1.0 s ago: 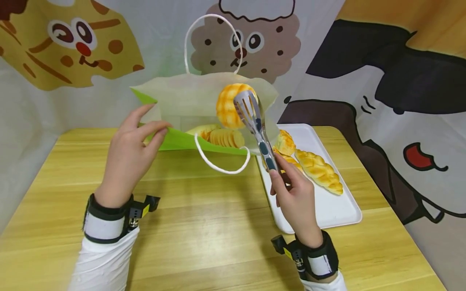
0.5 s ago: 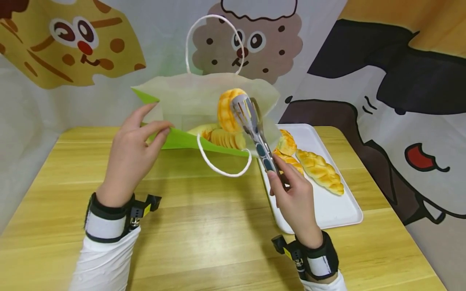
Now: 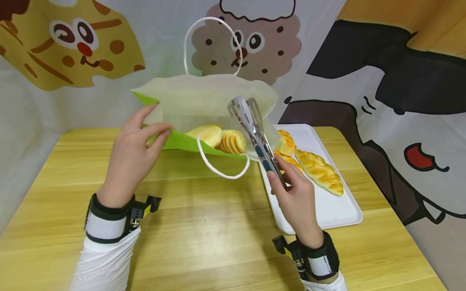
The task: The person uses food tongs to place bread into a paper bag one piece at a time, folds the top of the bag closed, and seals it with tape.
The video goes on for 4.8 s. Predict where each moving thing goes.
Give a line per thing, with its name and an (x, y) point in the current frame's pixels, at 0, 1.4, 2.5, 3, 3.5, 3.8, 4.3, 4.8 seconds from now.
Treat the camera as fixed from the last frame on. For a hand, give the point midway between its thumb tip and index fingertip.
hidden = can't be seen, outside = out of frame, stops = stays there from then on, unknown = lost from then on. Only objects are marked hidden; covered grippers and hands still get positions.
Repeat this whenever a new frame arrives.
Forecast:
metal food tongs: (258, 139) (266, 135) (321, 142) (315, 155) (309, 161) (308, 161) stops
right hand: (274, 165) (282, 163) (333, 160) (328, 169) (321, 172) (317, 171) stops

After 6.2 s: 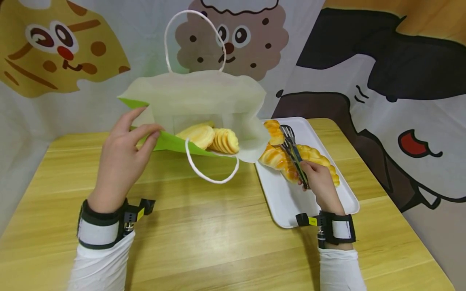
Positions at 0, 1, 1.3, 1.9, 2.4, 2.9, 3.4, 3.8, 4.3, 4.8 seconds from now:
metal food tongs: (293, 152) (311, 144) (324, 136) (330, 125) (310, 123) (280, 126) (252, 135) (243, 142) (252, 135) (253, 135)
rectangular ridged bread: (274, 132) (292, 113) (306, 99) (309, 75) (280, 68) (241, 73) (211, 99) (207, 114) (162, 116) (162, 116)
right hand: (304, 162) (321, 151) (331, 147) (336, 144) (319, 149) (293, 158) (271, 165) (264, 167) (269, 163) (270, 163)

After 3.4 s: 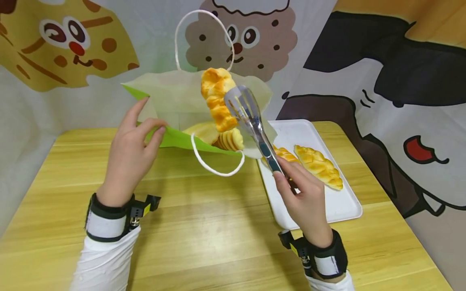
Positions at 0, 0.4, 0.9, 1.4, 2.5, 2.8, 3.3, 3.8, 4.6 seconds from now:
metal food tongs: (259, 135) (250, 142) (259, 135) (260, 135) (289, 127) (300, 124) (295, 147) (294, 157) (290, 160)
rectangular ridged bread: (220, 99) (215, 113) (171, 114) stops
right hand: (277, 165) (270, 167) (275, 164) (276, 163) (303, 156) (311, 155) (311, 164) (310, 171) (305, 174)

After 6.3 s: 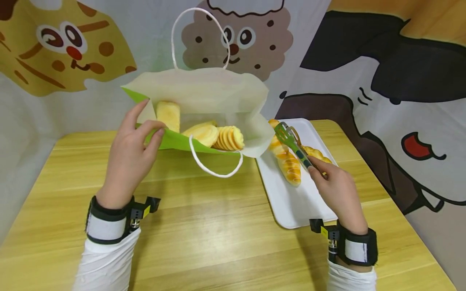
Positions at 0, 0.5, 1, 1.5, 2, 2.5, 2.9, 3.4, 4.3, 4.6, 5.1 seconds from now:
metal food tongs: (297, 148) (309, 137) (319, 127) (307, 123) (316, 121) (297, 121) (266, 130) (258, 134) stops
long orange-striped bread: (277, 139) (286, 122) (292, 101) (280, 92) (289, 87) (267, 80) (235, 95) (226, 103) (213, 139) stops
right hand: (313, 161) (323, 154) (330, 147) (319, 147) (327, 147) (310, 153) (282, 160) (272, 165) stops

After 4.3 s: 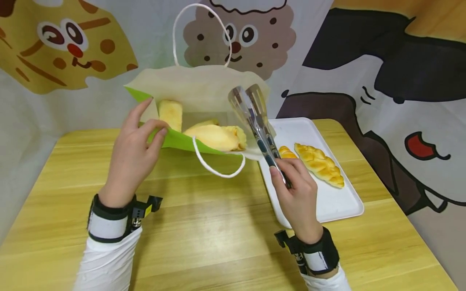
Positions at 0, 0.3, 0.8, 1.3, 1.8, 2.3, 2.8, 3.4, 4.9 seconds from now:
metal food tongs: (261, 133) (261, 134) (261, 134) (263, 134) (274, 128) (319, 121) (317, 145) (317, 162) (294, 157)
right hand: (275, 166) (274, 166) (274, 166) (275, 166) (288, 162) (328, 153) (332, 164) (333, 176) (308, 170)

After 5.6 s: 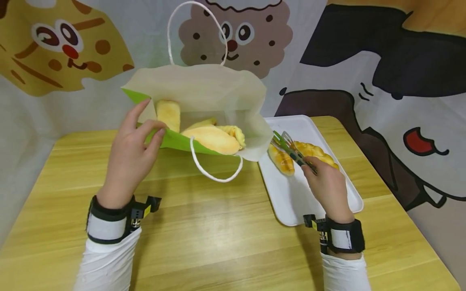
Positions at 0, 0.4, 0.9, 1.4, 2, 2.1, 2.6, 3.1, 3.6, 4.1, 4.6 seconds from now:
metal food tongs: (293, 153) (305, 142) (327, 123) (315, 119) (264, 127) (261, 127) (250, 135) (250, 133) (261, 126) (313, 118) (347, 122)
small striped oval roll: (281, 158) (288, 141) (300, 109) (280, 95) (237, 109) (235, 111) (217, 119) stops
right hand: (307, 162) (320, 153) (344, 146) (329, 154) (283, 159) (280, 159) (268, 163) (269, 164) (279, 160) (323, 150) (359, 153)

